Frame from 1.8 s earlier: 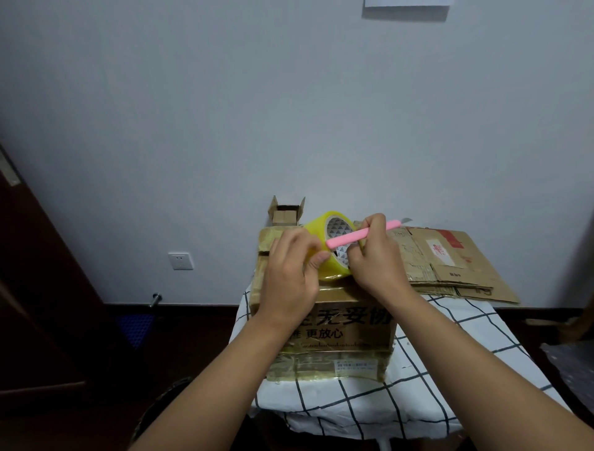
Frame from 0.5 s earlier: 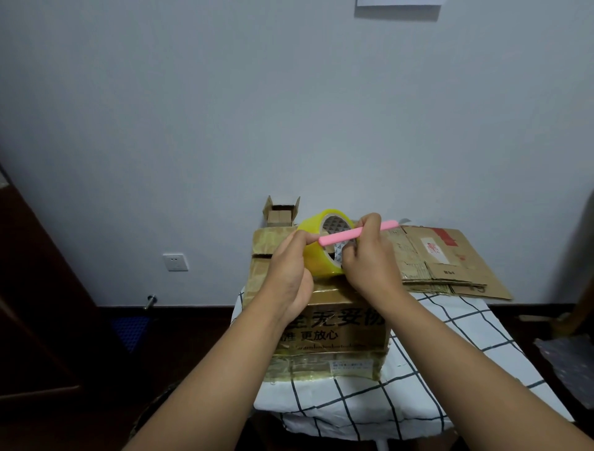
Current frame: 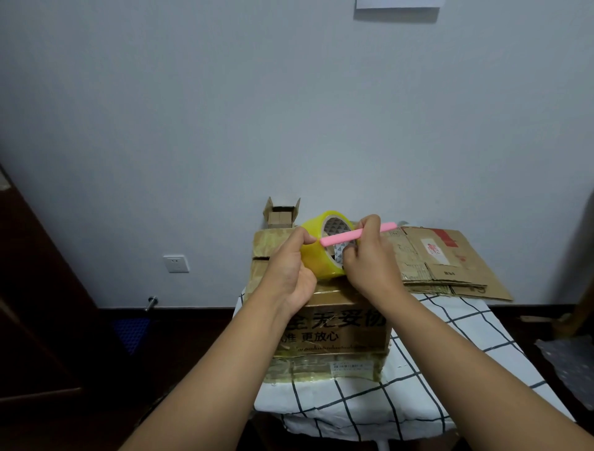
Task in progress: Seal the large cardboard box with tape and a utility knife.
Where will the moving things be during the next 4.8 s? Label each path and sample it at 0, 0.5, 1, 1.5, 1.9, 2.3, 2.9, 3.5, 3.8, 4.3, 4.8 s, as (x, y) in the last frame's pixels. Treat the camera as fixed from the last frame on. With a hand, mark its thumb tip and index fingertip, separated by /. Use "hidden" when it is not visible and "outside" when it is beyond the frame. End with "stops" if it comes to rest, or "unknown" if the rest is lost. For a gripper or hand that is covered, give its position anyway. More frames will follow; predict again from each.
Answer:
yellow tape roll: (328, 245) (326, 243) (326, 243) (315, 239) (312, 219) (320, 211) (312, 211) (318, 237) (334, 229) (339, 225) (340, 235)
pink utility knife: (361, 233) (360, 231) (360, 231) (358, 217) (356, 209) (352, 189) (339, 183) (350, 209) (364, 194) (354, 190) (361, 206)
left hand: (320, 240)/(324, 229) (317, 249)/(316, 230) (304, 243)/(309, 235) (286, 227)/(292, 228) (276, 213)/(278, 220) (287, 213)/(292, 221) (273, 210)/(276, 220) (259, 225)/(262, 218) (240, 220)/(247, 213) (229, 234)/(231, 229) (237, 256)/(239, 248)
right hand: (355, 244)/(358, 230) (353, 241)/(357, 229) (352, 242)/(357, 228) (338, 227)/(350, 216) (327, 233)/(345, 206) (346, 210)/(341, 184) (342, 200)/(336, 175) (331, 234)/(344, 213) (348, 218)/(357, 195) (349, 207)/(346, 187) (357, 224)/(354, 205)

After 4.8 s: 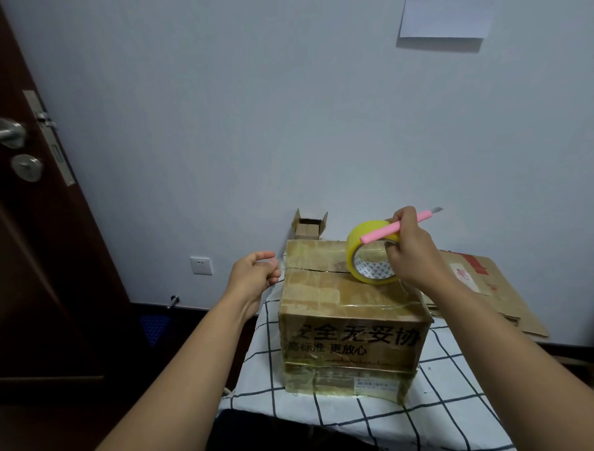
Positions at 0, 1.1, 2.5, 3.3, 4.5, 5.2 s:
yellow tape roll: (375, 252) (374, 253) (394, 250) (413, 255) (447, 292) (467, 295)
pink utility knife: (399, 226) (405, 232) (431, 245) (451, 254) (483, 292) (513, 295)
left hand: (272, 264)/(274, 257) (312, 272)/(298, 258) (368, 287)/(333, 250) (368, 293)/(357, 262) (441, 314)/(410, 262) (435, 314)/(425, 270)
right hand: (393, 243)/(392, 225) (387, 250)/(397, 230) (409, 253)/(425, 248) (422, 266)/(441, 255) (452, 300)/(474, 291) (490, 303)/(507, 295)

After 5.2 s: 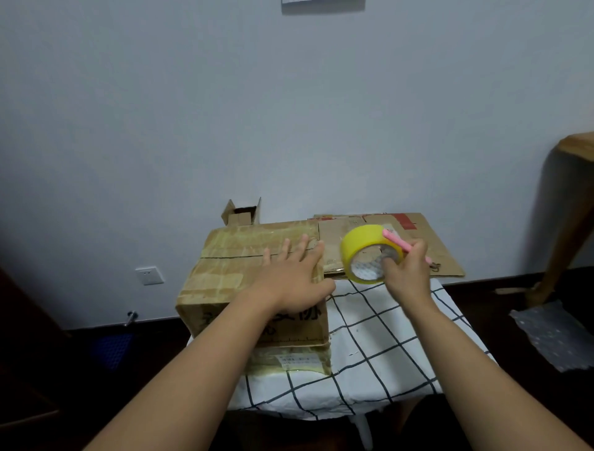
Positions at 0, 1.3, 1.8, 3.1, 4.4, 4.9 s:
yellow tape roll: (370, 254) (416, 307) (415, 314) (386, 320) (377, 312) (384, 310)
pink utility knife: (407, 246) (429, 283) (436, 294) (389, 291) (399, 297) (409, 245)
right hand: (389, 258)/(404, 247) (427, 305)/(426, 284) (428, 312)/(435, 295) (388, 309)/(384, 293) (379, 319)/(394, 300) (403, 229)/(379, 239)

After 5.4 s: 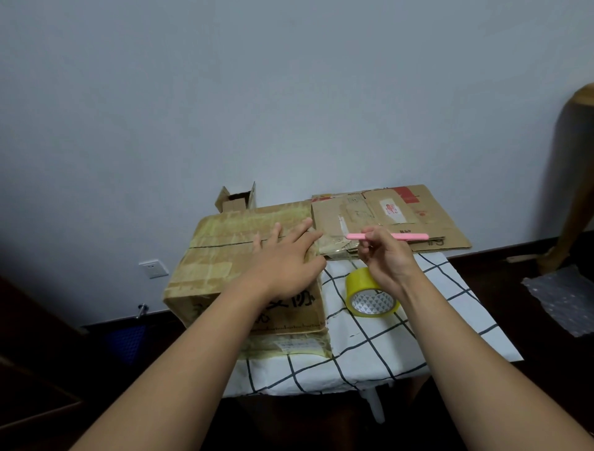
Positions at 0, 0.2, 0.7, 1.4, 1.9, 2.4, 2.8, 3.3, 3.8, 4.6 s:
yellow tape roll: (372, 292) (372, 292) (372, 292) (372, 292) (372, 292) (372, 292) (372, 292) (372, 292) (372, 292) (380, 335)
pink utility knife: (386, 236) (383, 233) (375, 232) (371, 232) (362, 242) (386, 243) (376, 250) (383, 253) (384, 254) (386, 328)
right hand: (363, 237)/(363, 234) (363, 235)/(361, 234) (357, 232)/(355, 235) (355, 225)/(347, 226) (342, 250)/(348, 239) (357, 251)/(369, 238) (359, 254)/(366, 244) (368, 276)/(373, 252) (369, 281)/(374, 255) (386, 348)/(379, 334)

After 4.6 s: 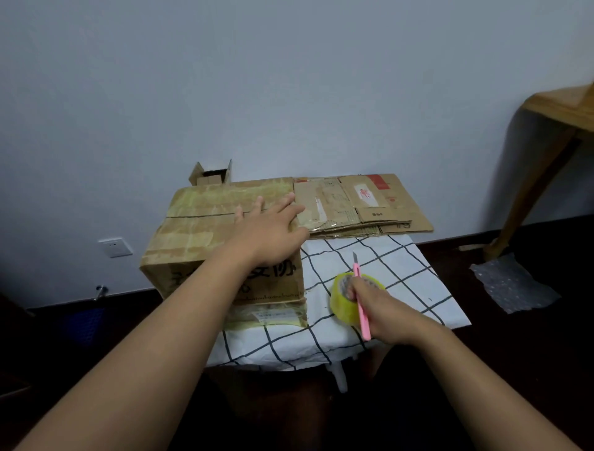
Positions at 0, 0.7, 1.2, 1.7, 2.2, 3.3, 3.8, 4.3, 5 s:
pink utility knife: (360, 298) (329, 206) (318, 213) (311, 209) (309, 200) (309, 254) (279, 267) (281, 265) (369, 315)
large cardboard box: (227, 254) (227, 254) (227, 254) (227, 254) (234, 261) (224, 255) (210, 263) stops
left hand: (306, 225)/(305, 201) (308, 226)/(308, 202) (306, 228)/(298, 193) (311, 235)/(282, 193) (308, 221)/(284, 193) (170, 222)/(156, 206) (225, 269)/(227, 229) (247, 276)/(230, 211) (256, 280)/(249, 232)
right hand: (360, 316)/(354, 303) (305, 209)/(315, 209) (299, 222)/(315, 213) (280, 199)/(295, 214) (286, 199)/(315, 193) (268, 253)/(302, 245) (246, 277)/(262, 235) (255, 268)/(258, 242) (359, 342)/(362, 318)

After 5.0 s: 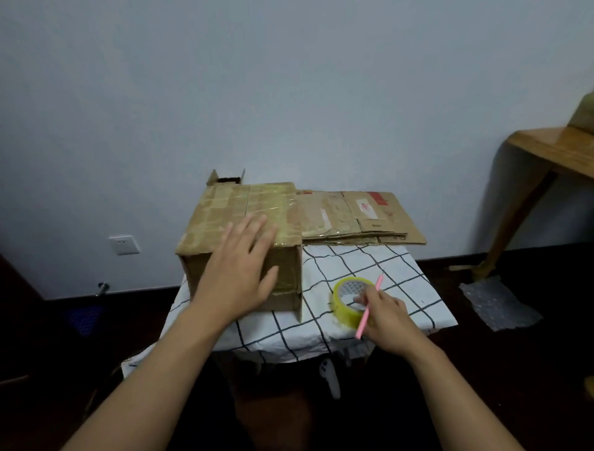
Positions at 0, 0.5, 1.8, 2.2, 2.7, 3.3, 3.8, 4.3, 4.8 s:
yellow tape roll: (355, 301) (358, 251) (277, 200) (272, 196) (263, 190) (257, 197) (297, 190) (306, 216) (312, 221)
pink utility knife: (369, 307) (373, 265) (300, 209) (294, 195) (280, 183) (272, 172) (316, 147) (306, 169) (292, 172)
left hand: (278, 265)/(274, 224) (311, 257)/(314, 235) (243, 203)/(253, 195) (230, 204)/(228, 208) (219, 199)/(215, 174) (203, 175)/(209, 181) (161, 185)/(168, 190) (167, 212)/(162, 218) (182, 239)/(181, 245)
right hand: (360, 331)/(363, 309) (359, 278)/(365, 263) (280, 227)/(288, 209) (273, 219)/(283, 197) (267, 205)/(270, 185) (243, 212)/(263, 176) (308, 172)/(307, 147) (289, 203)/(296, 172) (264, 199)/(284, 177)

